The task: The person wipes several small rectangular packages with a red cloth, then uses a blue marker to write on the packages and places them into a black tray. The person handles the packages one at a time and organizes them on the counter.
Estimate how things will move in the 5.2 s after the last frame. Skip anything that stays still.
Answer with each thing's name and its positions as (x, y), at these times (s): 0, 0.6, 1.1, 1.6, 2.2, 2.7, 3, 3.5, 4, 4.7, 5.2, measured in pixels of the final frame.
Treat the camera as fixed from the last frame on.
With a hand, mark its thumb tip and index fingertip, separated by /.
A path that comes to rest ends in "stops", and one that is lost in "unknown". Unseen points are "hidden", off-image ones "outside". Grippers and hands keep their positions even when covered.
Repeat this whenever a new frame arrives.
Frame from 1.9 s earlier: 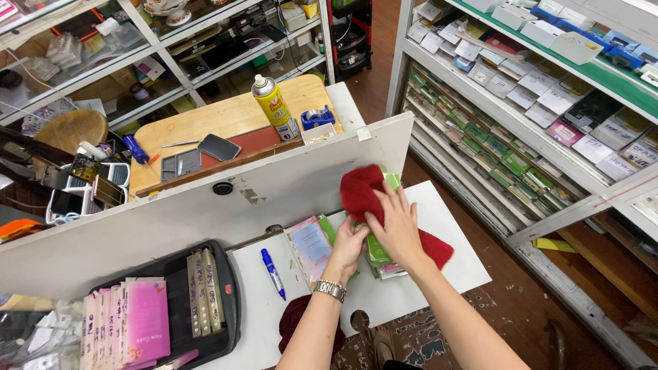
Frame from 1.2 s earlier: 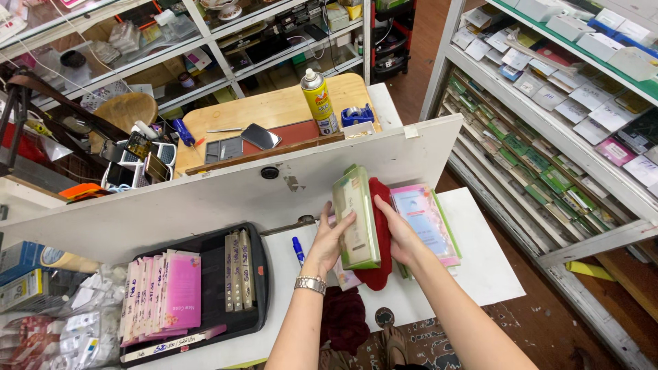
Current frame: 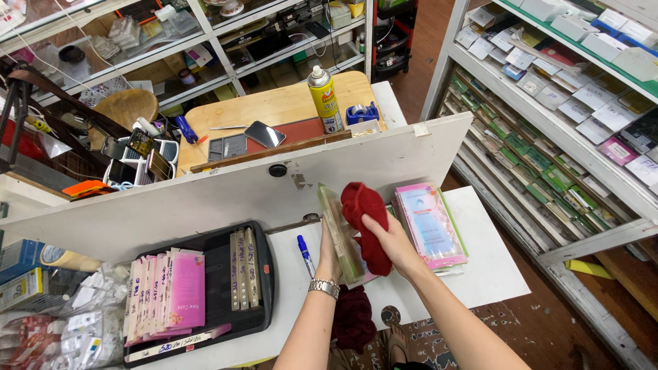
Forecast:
red cloth: (366, 218) (361, 213) (355, 215) (402, 180) (465, 226) (442, 229) (448, 233) (400, 190) (391, 205) (394, 202) (342, 193)
green dodo package: (339, 234) (343, 220) (332, 229) (340, 248) (352, 237) stops
pink package with blue back: (429, 224) (429, 224) (429, 224) (429, 224) (429, 224) (431, 222) (430, 219) (406, 230) (380, 223) (361, 224) (325, 225)
left hand: (325, 213)/(344, 207) (328, 207)/(346, 214) (321, 208)/(337, 221) (333, 222)/(341, 233) (385, 225)/(376, 219) (408, 230)/(392, 229) (404, 230)/(398, 229) (378, 230)/(379, 213) (374, 239)/(372, 226) (353, 222)/(355, 216) (310, 207)/(308, 202)
right hand: (367, 222)/(364, 207) (353, 239)/(366, 215) (350, 240)/(359, 215) (398, 182)/(417, 168) (466, 199)/(471, 197) (440, 212)/(448, 210) (447, 207)/(456, 206) (406, 197)/(417, 183) (377, 204)/(391, 187) (375, 205)/(372, 196) (346, 217)/(347, 199)

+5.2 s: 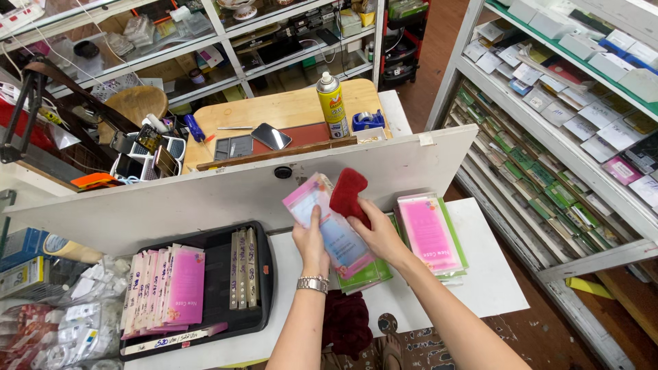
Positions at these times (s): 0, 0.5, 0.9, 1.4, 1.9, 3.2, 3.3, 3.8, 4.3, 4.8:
red cloth: (349, 195) (320, 220) (353, 195) (360, 204) (443, 219) (452, 203) (443, 216) (409, 221) (420, 230) (353, 222)
pink package with blue back: (331, 226) (306, 196) (343, 243) (347, 243) (359, 246) (351, 238) stops
pink package with white back: (430, 233) (430, 233) (430, 233) (430, 233) (430, 233) (425, 215) (426, 221) (397, 200) (410, 234) (353, 204)
left hand: (316, 207)/(314, 203) (307, 213)/(322, 203) (333, 224)/(351, 221) (331, 224)/(331, 217) (350, 231)/(327, 224) (390, 220)/(388, 215) (391, 221)/(388, 216) (385, 207)/(377, 206) (380, 213)/(404, 218) (332, 203)/(351, 202)
right hand: (351, 220)/(353, 201) (334, 256)/(330, 227) (358, 209)/(359, 184) (362, 217)/(359, 204) (466, 188)/(453, 188) (470, 184)/(459, 182) (452, 189)/(434, 190) (403, 247)/(414, 227) (413, 190)/(420, 170) (353, 249)/(352, 227)

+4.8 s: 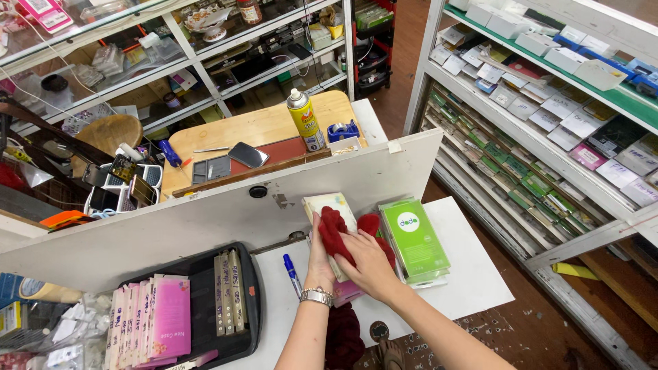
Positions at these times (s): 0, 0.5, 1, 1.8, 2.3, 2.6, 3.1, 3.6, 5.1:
red cloth: (337, 233) (441, 216) (459, 262) (450, 231) (435, 221) (396, 213) (424, 211) (374, 211) (461, 216)
pink package with white back: (327, 218) (344, 251) (339, 248) (339, 248) (339, 248) (339, 248) (339, 248) (339, 248) hidden
green dodo package: (413, 238) (413, 238) (436, 225) (438, 219) (415, 240) (408, 262) (400, 226) (392, 232) (349, 250)
left hand: (316, 216)/(336, 213) (338, 246)/(322, 237) (401, 247)/(395, 245) (410, 237)/(410, 222) (398, 249)/(399, 226) (392, 250)/(392, 220) (377, 234)/(374, 210) (353, 212)/(380, 207) (336, 242)/(310, 226)
right hand: (339, 260)/(337, 238) (465, 187)/(458, 185) (436, 234)/(440, 229) (436, 212)/(439, 202) (430, 190)/(427, 182) (387, 190)/(387, 169) (419, 201)/(419, 193) (371, 230)/(380, 212) (472, 196)/(475, 191)

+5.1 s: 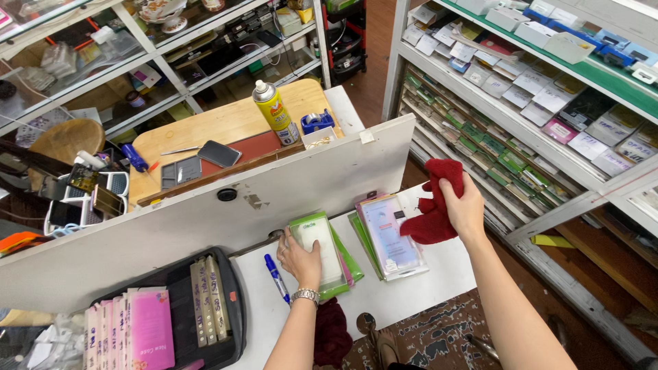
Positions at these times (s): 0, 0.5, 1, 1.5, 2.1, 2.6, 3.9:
red cloth: (435, 203) (414, 229) (394, 190) (388, 205) (340, 230) (351, 228) (355, 258)
clear package with pale blue insert: (392, 235) (414, 228) (428, 228) (392, 248) (331, 215) (337, 239) (313, 258)
left hand: (314, 241)/(286, 227) (383, 237)/(373, 238) (383, 233)/(381, 215) (354, 222)/(355, 214) (322, 224)/(326, 219) (324, 227)/(328, 217) (307, 255)/(298, 248)
right hand: (443, 183)/(447, 177) (408, 219)/(409, 218) (395, 198)/(402, 181) (381, 190)/(378, 187) (348, 257)/(349, 238) (369, 251)/(366, 236) (334, 238)/(339, 238)

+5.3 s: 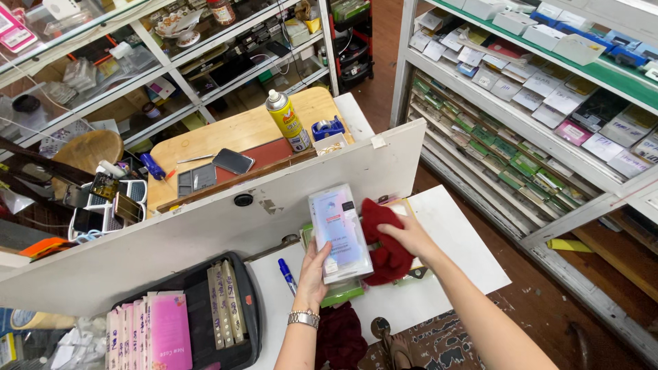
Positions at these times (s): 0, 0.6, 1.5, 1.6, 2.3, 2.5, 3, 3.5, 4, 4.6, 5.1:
red cloth: (385, 245) (448, 217) (428, 200) (435, 204) (410, 200) (413, 217) (416, 236) (434, 230) (420, 215) (445, 226) (446, 244)
clear package with pale blue insert: (339, 233) (333, 252) (333, 252) (333, 252) (333, 252) (333, 252) (333, 252) (333, 252) hidden hidden hidden
yellow-edged white package: (403, 213) (413, 235) (431, 235) (424, 241) (396, 256) (400, 242) (390, 221) (403, 242) (338, 252) (326, 249) (326, 249)
pink New Case package: hidden hidden (433, 254) (433, 254) (433, 254) (433, 254) (433, 254) (433, 254) (433, 254) (404, 235) (413, 233)
left hand: (328, 245)/(324, 233) (382, 241)/(375, 230) (399, 241)/(405, 228) (397, 242)/(401, 230) (385, 246)/(388, 234) (376, 230)/(380, 216) (367, 217)/(369, 213) (383, 237)/(395, 240) (327, 243)/(330, 238) (385, 235)/(381, 229) (372, 243)/(375, 242)
right hand: (382, 224)/(379, 217) (438, 207)/(441, 201) (430, 192)/(434, 178) (427, 194)/(431, 188) (410, 183)/(409, 178) (408, 195)/(402, 198) (404, 219)/(400, 216) (434, 195)/(420, 202) (419, 186)/(412, 190) (430, 212)/(433, 210) (434, 233)/(430, 229)

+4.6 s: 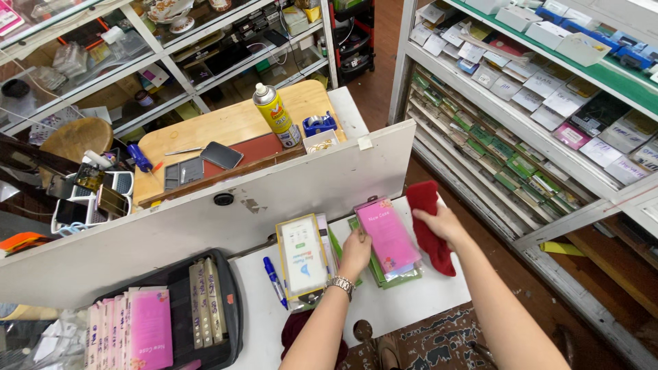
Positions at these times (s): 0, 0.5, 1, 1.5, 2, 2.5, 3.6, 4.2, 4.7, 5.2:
red cloth: (429, 226) (430, 244) (407, 260) (384, 189) (413, 220) (362, 192) (397, 227) (419, 252) (419, 237) (407, 239)
pink New Case package: (387, 235) (397, 232) (366, 232) (376, 258) (386, 207) (397, 193) (306, 264) (309, 255) stops
green dodo package: hidden (391, 277) (391, 277) (391, 277) (391, 277) (391, 277) (391, 277) (388, 238) (392, 216) (381, 218)
left hand: (370, 234)/(365, 228) (358, 241)/(361, 239) (345, 204)/(362, 201) (359, 210)/(369, 217) (361, 228)/(365, 215) (360, 229)/(362, 218) (285, 249)/(282, 232) (385, 233)/(367, 223) (377, 215)/(375, 216) (369, 196)/(340, 197)
right hand: (415, 212)/(419, 209) (418, 233)/(415, 229) (398, 239)/(391, 236) (385, 180)/(391, 164) (406, 202)/(401, 195) (357, 216)/(368, 195) (396, 186)/(397, 188) (403, 231)/(419, 222) (410, 205)/(406, 201) (402, 240)/(407, 223)

